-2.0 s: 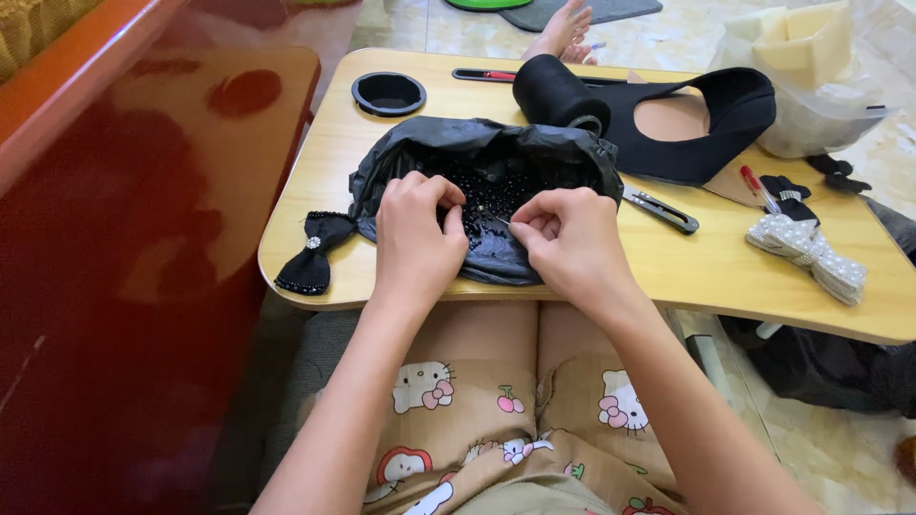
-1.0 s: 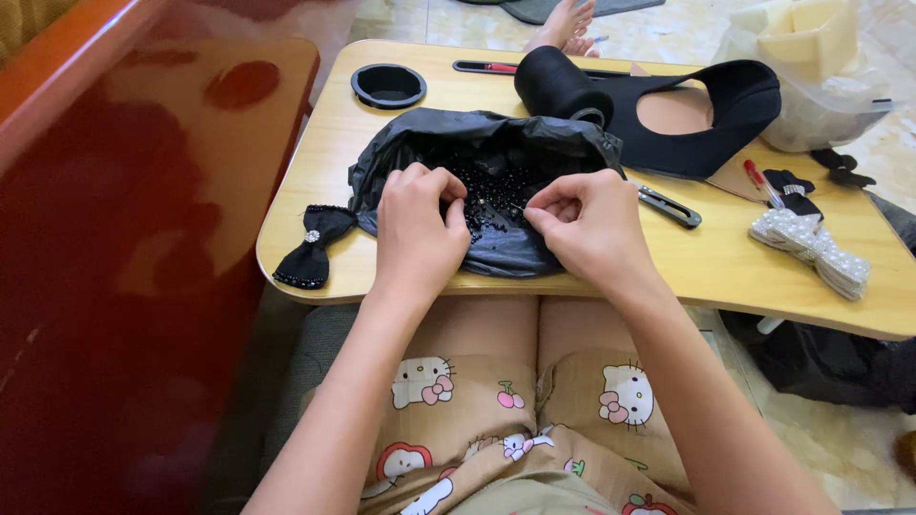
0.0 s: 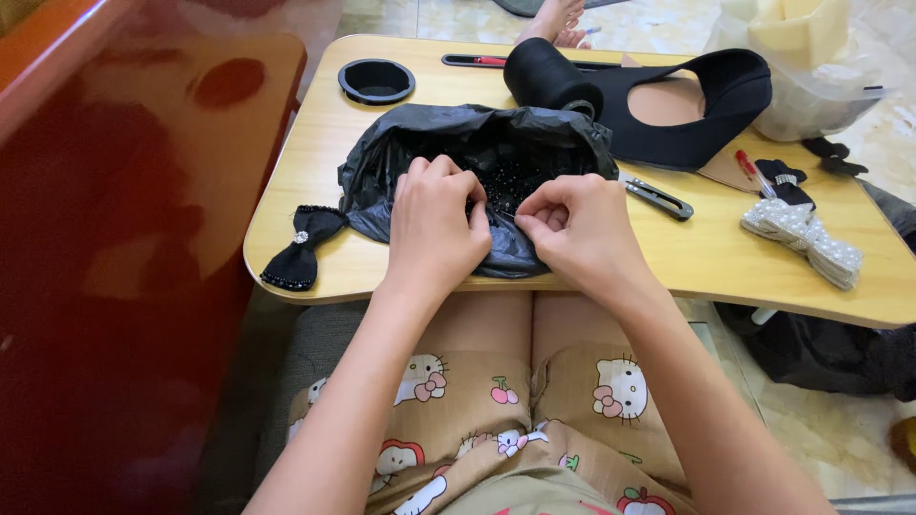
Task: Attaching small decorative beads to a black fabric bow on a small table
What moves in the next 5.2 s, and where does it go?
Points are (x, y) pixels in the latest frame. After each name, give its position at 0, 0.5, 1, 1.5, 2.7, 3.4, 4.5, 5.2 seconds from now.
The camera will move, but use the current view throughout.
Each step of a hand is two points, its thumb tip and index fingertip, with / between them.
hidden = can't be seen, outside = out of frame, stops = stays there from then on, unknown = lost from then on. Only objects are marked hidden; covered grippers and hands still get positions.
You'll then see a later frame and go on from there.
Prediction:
sewing needle: (510, 217) (502, 211) (530, 174) (504, 204) (505, 206) (499, 212) (499, 197) (499, 201)
left hand: (474, 208)/(478, 207) (461, 207)/(470, 199) (526, 213)/(523, 195) (468, 187)/(472, 182) (459, 187)/(470, 172) (461, 193)/(468, 176) (491, 204)/(492, 201) (490, 206)/(489, 204)
right hand: (530, 227)/(521, 221) (519, 221)/(503, 213) (548, 189)/(538, 183) (522, 215)/(513, 206) (520, 218)/(511, 212) (518, 223)/(505, 214) (511, 202)/(500, 189) (507, 205)/(493, 197)

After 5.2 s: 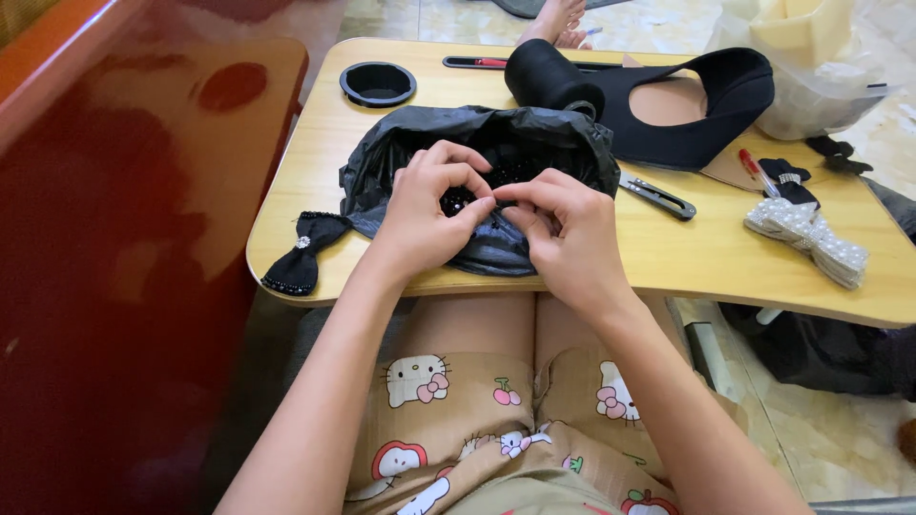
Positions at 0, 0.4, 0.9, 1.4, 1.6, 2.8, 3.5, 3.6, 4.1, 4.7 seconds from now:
black fabric bow with round rhinestone: (303, 246) (303, 246) (303, 246) (303, 246) (303, 246) (303, 246) (303, 246) (303, 246) (327, 271) (505, 244)
sewing needle: (499, 203) (514, 193) (507, 210) (499, 211) (509, 180) (444, 169) (576, 200) (571, 202) hidden hidden
left hand: (491, 208)/(490, 206) (465, 184)/(465, 187) (463, 187)/(461, 190) (465, 188)/(463, 191) (453, 156)/(464, 152) (417, 170)/(416, 172) (568, 204)/(556, 211) (558, 208)/(550, 214) (471, 230)/(465, 245) (518, 183)/(507, 193)
right hand: (508, 207)/(494, 199) (528, 203)/(521, 201) (523, 217)/(515, 213) (516, 217)/(499, 208) (527, 191)/(520, 182) (657, 170)/(685, 165) (586, 194)/(581, 189) (579, 201)/(579, 199) (770, 148)/(765, 169) (745, 133)/(755, 111)

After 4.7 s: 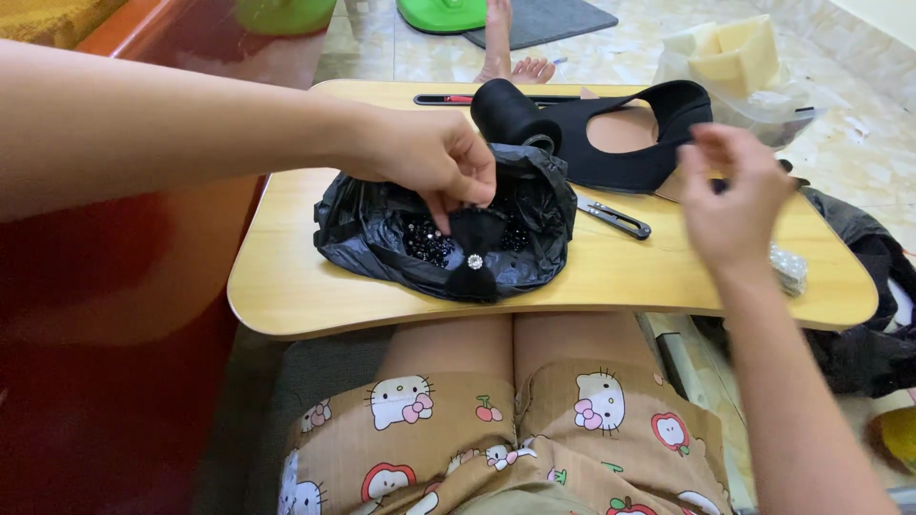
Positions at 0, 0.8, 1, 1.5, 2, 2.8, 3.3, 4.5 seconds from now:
black fabric bow with round rhinestone: (475, 259) (492, 274) (505, 263) (519, 240) (531, 239) (537, 237) (527, 234) (427, 199)
left hand: (484, 202)/(473, 212) (511, 246)/(509, 238) (497, 241)/(507, 228) (503, 217)/(512, 209) (517, 214)/(530, 201) (530, 202)/(534, 200) (517, 197)/(519, 200) (406, 170)/(392, 173)
right hand: (687, 149)/(695, 128) (516, 174)/(521, 200) (524, 180)/(519, 199) (548, 200)/(542, 209) (545, 204)/(558, 205) (560, 193)/(577, 206) (566, 192)/(577, 205) (839, 148)/(820, 164)

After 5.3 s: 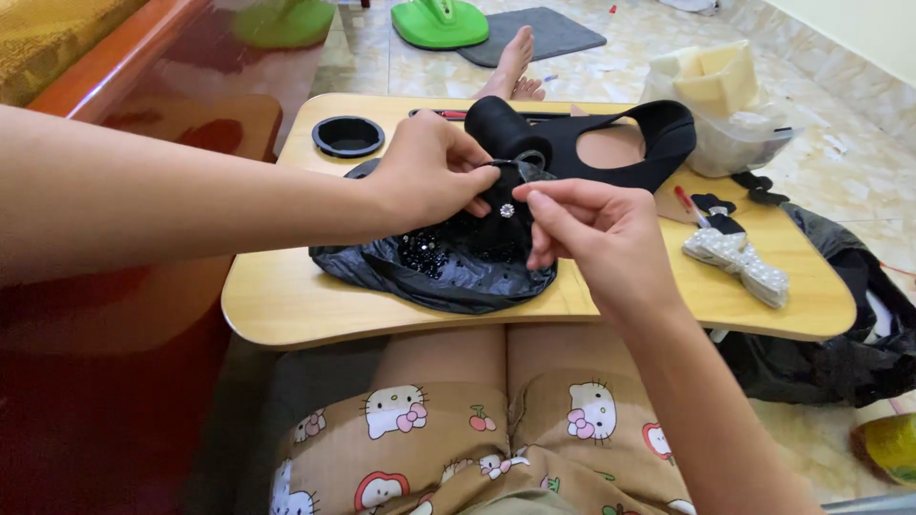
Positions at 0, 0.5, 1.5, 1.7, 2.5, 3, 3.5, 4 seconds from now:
black fabric bow with round rhinestone: (507, 209) (518, 215) (522, 217) (524, 217) (503, 216) (526, 233) (480, 217) (418, 197)
sewing needle: (512, 189) (516, 185) (522, 182) (523, 182) (514, 170) (539, 171) (658, 177) (739, 180)
left hand: (486, 179)/(489, 188) (498, 182)/(506, 174) (504, 183)/(512, 170) (504, 182)/(512, 171) (507, 178)/(512, 168) (519, 205)/(527, 202) (479, 184)/(483, 183) (420, 167)/(431, 171)
right hand: (536, 201)/(517, 194) (528, 200)/(519, 191) (535, 198)/(526, 188) (537, 198)/(525, 188) (527, 176)/(520, 176) (563, 147)/(558, 162) (731, 146)/(733, 162) (751, 175)/(747, 189)

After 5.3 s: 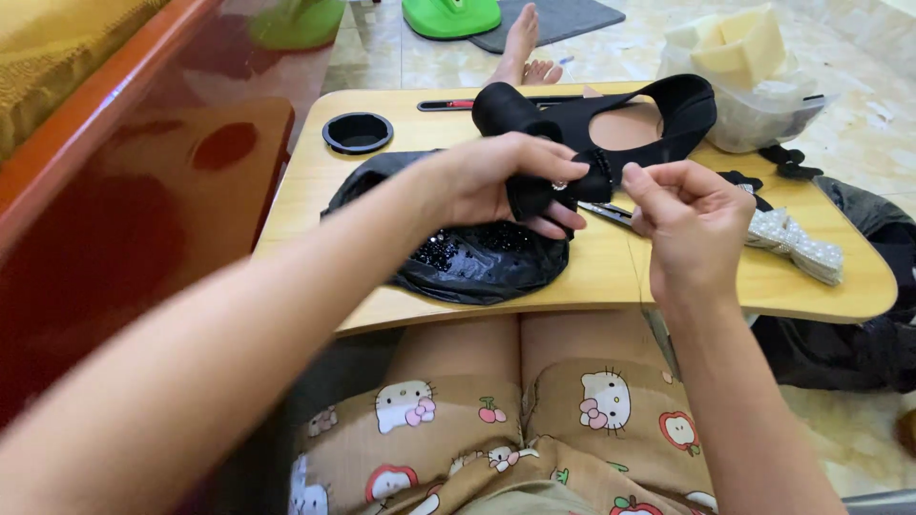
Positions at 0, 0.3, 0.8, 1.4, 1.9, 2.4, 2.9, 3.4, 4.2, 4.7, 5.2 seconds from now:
black fabric bow with round rhinestone: (560, 185) (547, 204) (514, 221) (508, 241) (509, 243) (514, 244) (515, 244) (513, 241) (511, 242) (505, 239) (497, 224)
sewing needle: hidden (594, 187) (563, 195) (552, 214) (556, 217) (559, 216) (561, 218) (561, 217) (558, 216) (550, 219) (509, 191)
left hand: (575, 168)/(579, 170) (566, 191)/(565, 185) (525, 192)/(530, 197) (522, 223)/(523, 225) (526, 224)/(530, 226) (532, 225)/(535, 228) (534, 225)/(537, 222) (531, 223)/(532, 220) (531, 224)/(531, 223) (526, 217)/(528, 216) (509, 212)/(505, 213)
right hand: (635, 172)/(642, 184) (603, 178)/(610, 184) (561, 203)/(565, 207) (555, 196)/(554, 201) (549, 201)/(549, 210) (557, 201)/(556, 211) (554, 202)/(552, 205) (549, 205)/(550, 206) (549, 205)/(550, 205) (531, 219)/(536, 202) (515, 200)/(521, 182)

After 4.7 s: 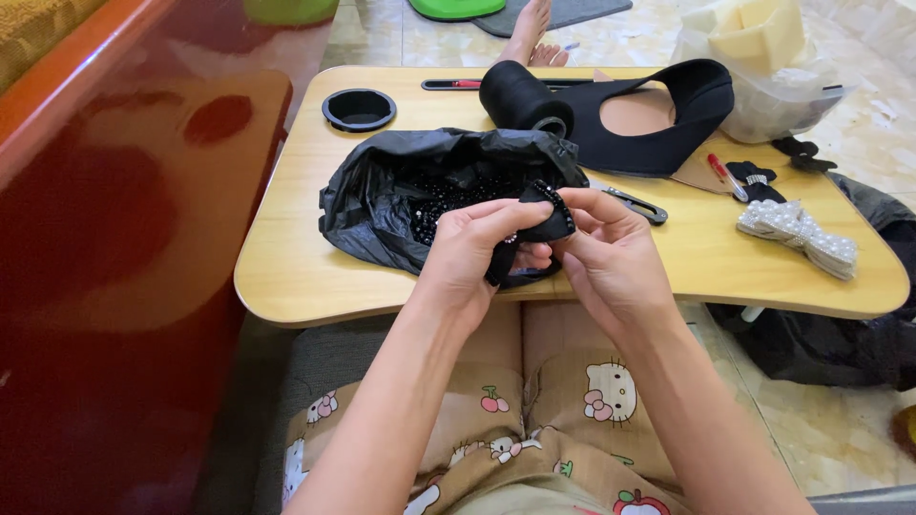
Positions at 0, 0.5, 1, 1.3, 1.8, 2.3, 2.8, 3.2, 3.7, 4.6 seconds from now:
black fabric bow with round rhinestone: (520, 233) (511, 218) (335, 195) (319, 221) (383, 228) (437, 260) (442, 263) (442, 265) (442, 264) (449, 239)
sewing needle: (567, 215) (527, 184) (595, 162) (630, 151) (684, 133) (498, 223) (492, 235) (493, 239) (491, 240) (473, 201)
left hand: (543, 212)/(544, 211) (524, 206)/(520, 207) (328, 193)/(329, 188) (333, 211)/(334, 217) (395, 195)/(419, 187) (461, 244)/(461, 243) (467, 247)/(467, 246) (466, 248)/(468, 247) (464, 248)/(466, 248) (468, 206)/(465, 202)
right hand: (548, 214)/(553, 197) (533, 194)/(539, 175) (766, 103)/(765, 101) (779, 110)/(773, 115) (692, 135)/(683, 145) (508, 204)/(504, 208) (504, 205)/(502, 221) (501, 211)/(504, 226) (499, 222)/(497, 232) (468, 234)/(505, 227)

